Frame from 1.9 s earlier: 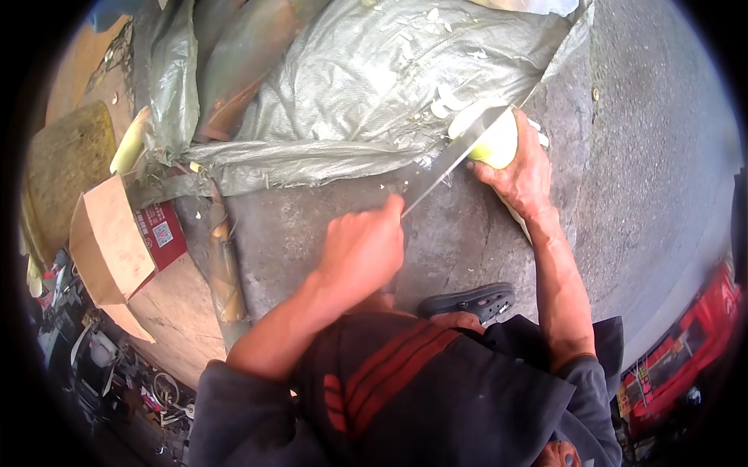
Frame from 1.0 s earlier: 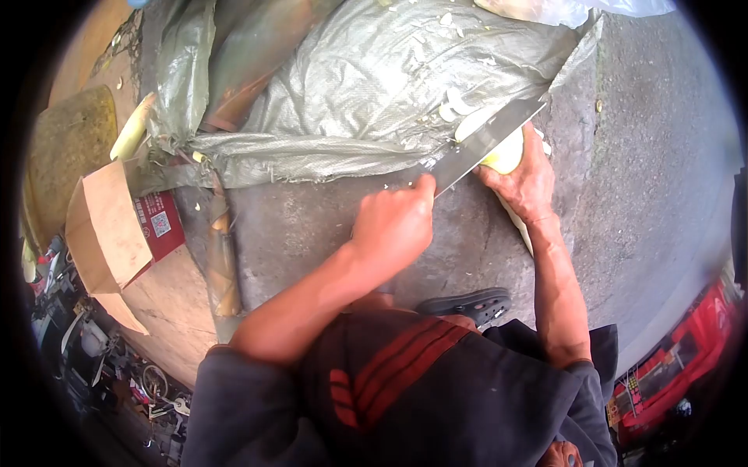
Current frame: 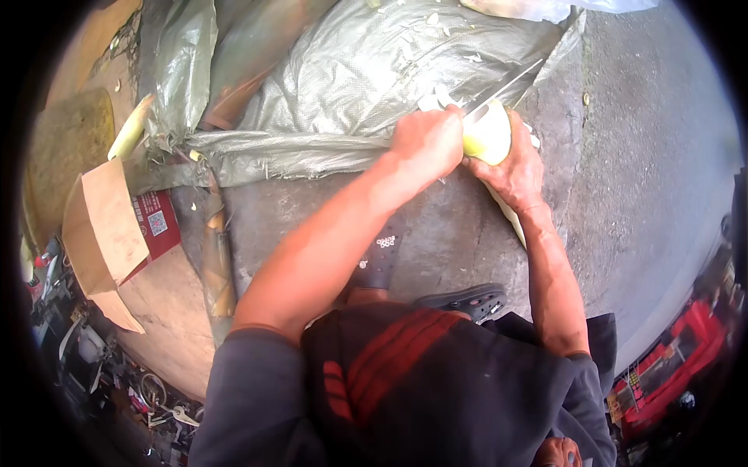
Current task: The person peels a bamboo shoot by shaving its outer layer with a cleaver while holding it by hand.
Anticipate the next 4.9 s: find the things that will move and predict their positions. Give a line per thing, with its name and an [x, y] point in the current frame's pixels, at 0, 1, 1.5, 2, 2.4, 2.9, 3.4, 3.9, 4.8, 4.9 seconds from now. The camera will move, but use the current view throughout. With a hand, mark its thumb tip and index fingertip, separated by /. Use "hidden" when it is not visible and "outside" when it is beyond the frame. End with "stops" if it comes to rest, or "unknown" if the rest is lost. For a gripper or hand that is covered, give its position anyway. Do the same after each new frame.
steel cleaver: [497, 91] [444, 148] [443, 167] [480, 126] [468, 141] [463, 134] [489, 109] [499, 101] [466, 87] [447, 130]
large peeled bamboo shoot: [492, 147] [493, 148] [492, 148] [493, 149] [494, 149] [493, 148] [493, 147] [495, 147] [507, 156] [498, 162]
left hand: [444, 133]/[444, 124] [377, 204]/[379, 191] [380, 227]/[378, 217] [418, 176]/[419, 167] [404, 197]/[402, 188] [407, 189]/[404, 182] [433, 159]/[431, 150] [443, 146]/[442, 134] [405, 148]/[402, 136] [392, 176]/[388, 167]
right hand: [471, 163]/[507, 111] [472, 163]/[517, 111] [474, 157]/[515, 111] [474, 158]/[513, 113] [473, 158]/[512, 111] [474, 160]/[513, 110] [476, 159]/[513, 110] [476, 157]/[516, 109] [492, 165]/[526, 110] [488, 174]/[513, 115]

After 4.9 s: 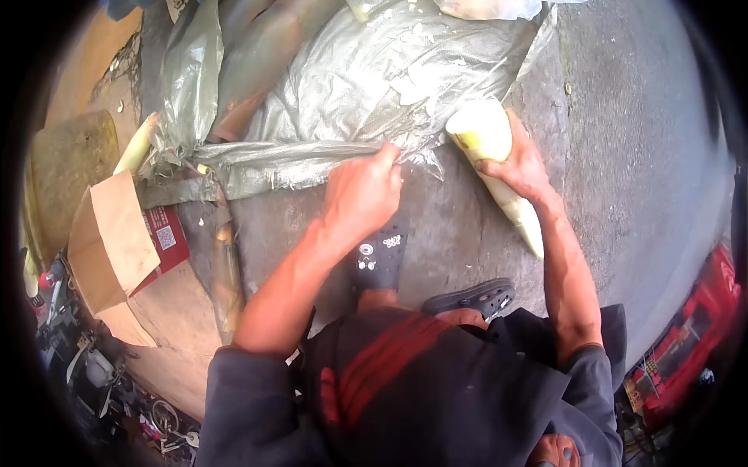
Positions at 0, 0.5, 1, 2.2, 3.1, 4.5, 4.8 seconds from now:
steel cleaver: [439, 126] [438, 163] [452, 138] [489, 93] [428, 157] [465, 133] [475, 123]
left hand: [393, 173]/[389, 166] [381, 219]/[377, 212] [400, 192]/[397, 184] [447, 135]/[444, 126] [379, 213]/[375, 210] [415, 189]/[410, 182] [424, 175]/[422, 168]
right hand: [482, 166]/[499, 110] [465, 162]/[504, 114] [467, 160]/[501, 111] [471, 157]/[501, 110] [465, 161]/[501, 108] stops

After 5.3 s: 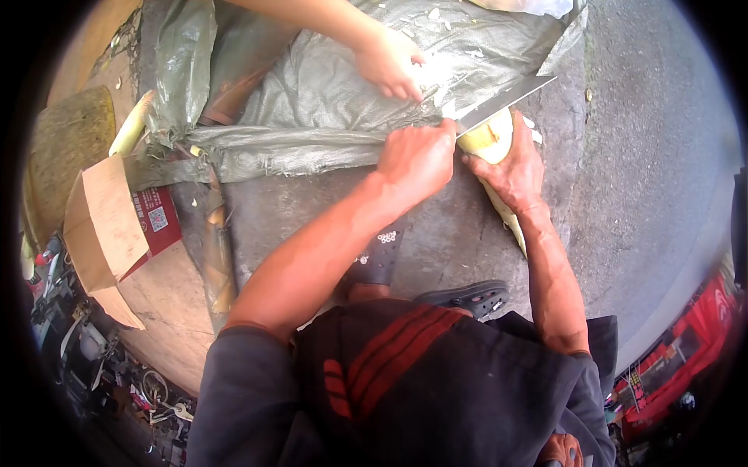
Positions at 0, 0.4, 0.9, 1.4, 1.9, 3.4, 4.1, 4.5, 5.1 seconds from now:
steel cleaver: [497, 104] [506, 92] [479, 73] [436, 165] [449, 160] [495, 99] [466, 78] [434, 159] [458, 147]
large peeled bamboo shoot: [491, 151] [494, 151] [492, 144] [487, 155] [490, 152] [489, 152] [500, 137] [485, 148] [488, 151]
left hand: [441, 147]/[439, 135] [452, 132]/[452, 123] [411, 117]/[411, 110] [377, 215]/[370, 211] [391, 217]/[386, 209] [437, 138]/[439, 129] [409, 125]/[407, 112] [369, 214]/[364, 213] [395, 206]/[392, 198]
right hand: [471, 160]/[514, 110] [470, 161]/[512, 111] [472, 166]/[528, 119] [471, 173]/[514, 120] [473, 164]/[513, 113] [471, 165]/[514, 114] [483, 158]/[528, 111] [471, 159]/[507, 105] [470, 161]/[504, 105]

